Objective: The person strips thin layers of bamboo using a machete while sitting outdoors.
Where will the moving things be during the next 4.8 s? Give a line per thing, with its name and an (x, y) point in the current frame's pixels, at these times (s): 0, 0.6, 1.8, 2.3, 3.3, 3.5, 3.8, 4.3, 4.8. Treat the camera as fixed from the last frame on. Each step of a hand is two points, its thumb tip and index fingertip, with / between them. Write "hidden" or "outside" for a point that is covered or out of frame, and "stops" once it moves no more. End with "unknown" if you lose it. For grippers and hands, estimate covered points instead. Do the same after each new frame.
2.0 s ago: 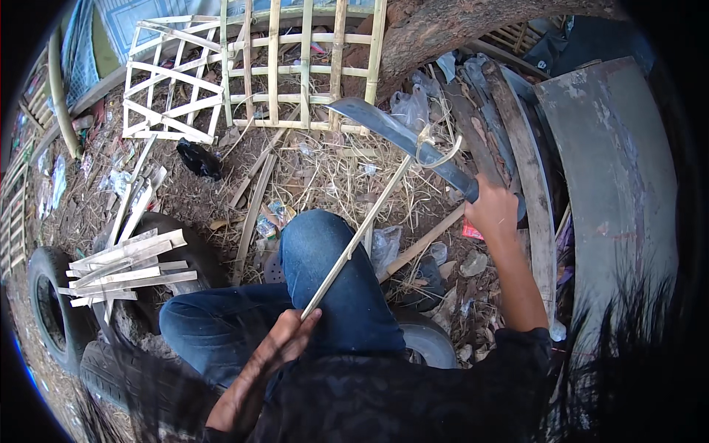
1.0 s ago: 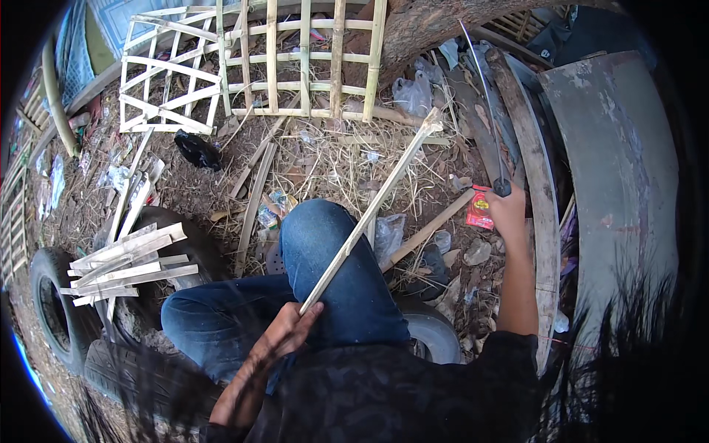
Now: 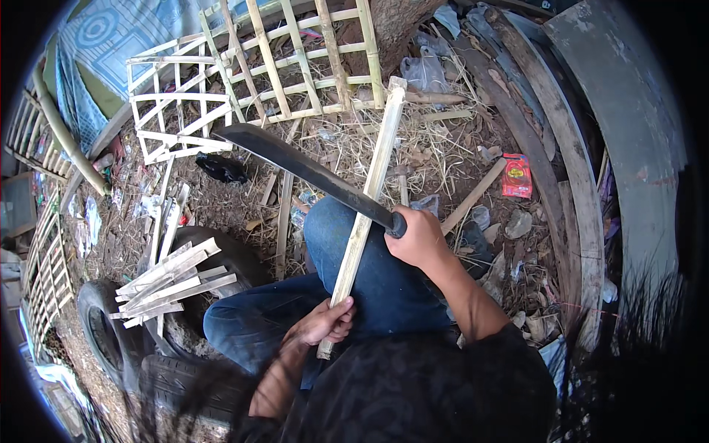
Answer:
machete with dark handle: (327, 183) (326, 207) (333, 231) (333, 237) (339, 224) (339, 222) (341, 221) (353, 239) (401, 132)
long pale bamboo strip: (364, 216) (374, 215) (371, 234) (360, 253) (335, 299) (327, 311) (324, 311) (348, 274) (353, 242)
left hand: (350, 296)/(341, 318) (346, 294)/(339, 320) (345, 309)/(344, 327) (335, 326)/(334, 347) (293, 388)/(290, 407) (290, 400)/(289, 416) (289, 401)/(291, 412) (311, 357)/(313, 371) (330, 314)/(325, 340)
right hand: (391, 227)/(397, 222) (397, 239)/(401, 227) (403, 246)/(412, 233) (402, 246)/(409, 233) (413, 242)/(419, 231) (412, 240)/(418, 229) (415, 240)/(419, 228) (416, 247)/(422, 237) (454, 168)/(459, 156)

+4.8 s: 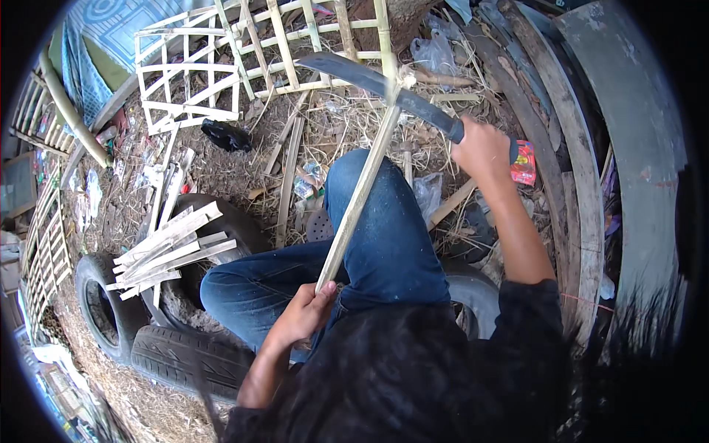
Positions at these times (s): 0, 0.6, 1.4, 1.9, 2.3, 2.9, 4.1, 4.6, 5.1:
machete with dark handle: (408, 102) (382, 171) (380, 166) (388, 120) (378, 186) (402, 143) (336, 201) (347, 136) (291, 41)
long pale bamboo strip: (356, 206) (366, 206) (365, 207) (368, 199) (372, 199) (379, 207) (384, 185) (365, 155) (327, 134)
left hand: (329, 279)/(324, 307) (332, 278)/(327, 306) (331, 282)/(319, 306) (339, 273)/(330, 301) (342, 278)/(332, 302) (347, 273)/(337, 302) (352, 259)/(345, 282) (360, 236)/(359, 260) (369, 226)/(392, 237)
right hand: (459, 139)/(464, 129) (444, 166)/(446, 152) (443, 187)/(448, 174) (446, 165)/(451, 159) (453, 172)/(455, 156) (465, 157)/(469, 144) (398, 217)/(406, 202) (400, 200)/(408, 193) (329, 169)/(335, 159)

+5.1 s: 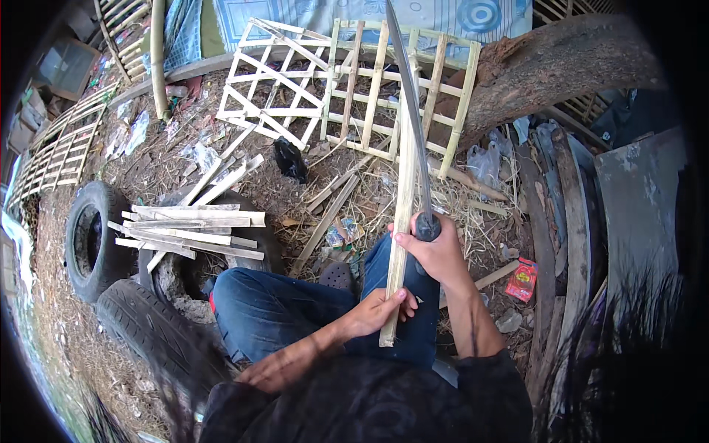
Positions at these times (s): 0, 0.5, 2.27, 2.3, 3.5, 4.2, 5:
machete with dark handle: (414, 127) (292, 118) (414, 265) (412, 267) (379, 273) (376, 282) (389, 254)
long pale bamboo strip: (403, 208) (292, 173) (475, 254) (473, 258) (436, 270) (420, 279) (420, 265)
left hand: (402, 290)/(413, 306) (270, 262)/(261, 240) (435, 295)/(433, 289) (433, 296)/(430, 290) (402, 299)/(397, 294) (376, 312)/(366, 315) (386, 302)/(371, 309)
right hand: (398, 236)/(404, 230) (350, 229)/(357, 222) (460, 302)/(466, 293) (457, 304)/(464, 295) (434, 305)/(444, 296) (431, 308)/(441, 297) (428, 303)/(438, 289)

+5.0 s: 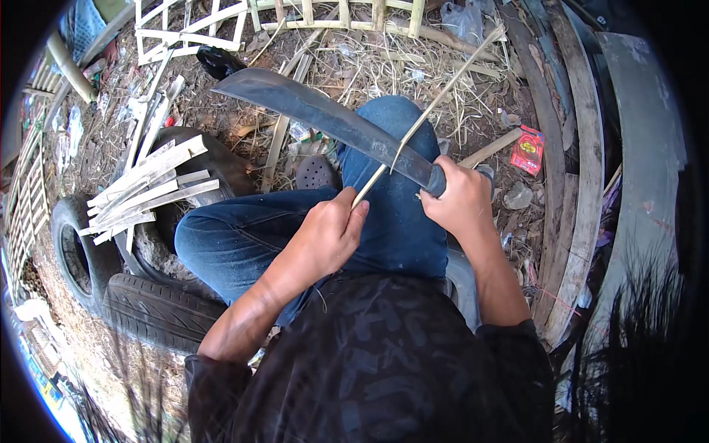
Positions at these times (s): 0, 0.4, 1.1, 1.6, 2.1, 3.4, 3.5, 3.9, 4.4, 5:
machete with dark handle: (360, 135) (368, 89) (364, 120) (401, 66) hidden (369, 151) (388, 134) (405, 80) (415, 123) (429, 99)
long pale bamboo strip: (403, 143) (418, 119) (419, 115) (390, 159) (349, 204) (355, 174) (351, 176) (367, 177) (376, 177) (380, 167)
left hand: (367, 203)/(350, 216) (381, 177)/(363, 193) (383, 180)/(368, 182) (354, 225)/(343, 229) (295, 278)/(286, 285) (296, 254)/(287, 260) (297, 252)/(288, 259) (305, 250)/(295, 258) (319, 255)/(307, 263) (322, 244)/(312, 252)
right hand: (425, 191)/(436, 170) (417, 187)/(422, 168) (435, 156)/(449, 138) (440, 143)/(450, 137) unknown

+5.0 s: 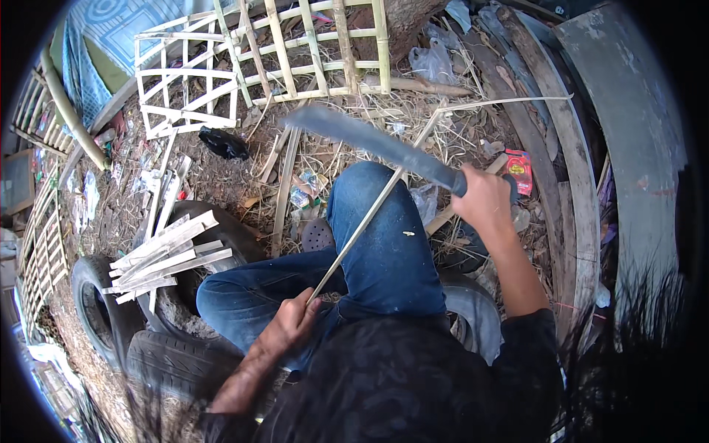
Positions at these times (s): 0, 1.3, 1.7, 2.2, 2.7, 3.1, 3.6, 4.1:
machete with dark handle: (399, 153) (434, 130) (396, 205) (412, 148) (440, 132) (487, 109) (488, 155) (358, 207)
long pale bamboo strip: (363, 224) (370, 220) (369, 225) (381, 217) (376, 226) (375, 231) (369, 228) (373, 213)
right hand: (460, 184)/(468, 172) (478, 181)/(487, 169) (469, 206)/(473, 192) (470, 208)/(476, 194) (490, 193)/(498, 184) (509, 181)/(520, 172) (472, 226)/(475, 233) (417, 221)/(426, 209)

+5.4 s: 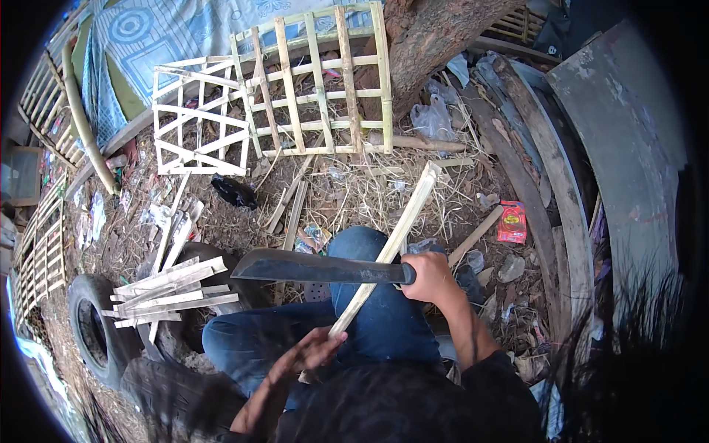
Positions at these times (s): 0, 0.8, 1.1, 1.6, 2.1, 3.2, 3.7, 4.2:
machete with dark handle: (343, 270) (340, 252) (361, 241) (354, 256) (357, 225) (370, 198) (296, 191) (298, 202)
long pale bamboo strip: (379, 267) (376, 291) (392, 290) (380, 286) (378, 288) (320, 221) (231, 241) (265, 256)
left hand: (346, 334)/(339, 346) outside/(418, 428) outside (355, 343)/(352, 360) (341, 330)/(344, 353) (336, 288)/(356, 293) (307, 290)/(325, 286) (234, 273)/(219, 252)
right hand: (404, 281)/(408, 271) (413, 281)/(418, 270) (418, 282)/(422, 270) (410, 281)/(415, 270) (413, 288)/(419, 281) (393, 290)/(411, 290) (359, 316)/(370, 300) (341, 319)/(351, 309)

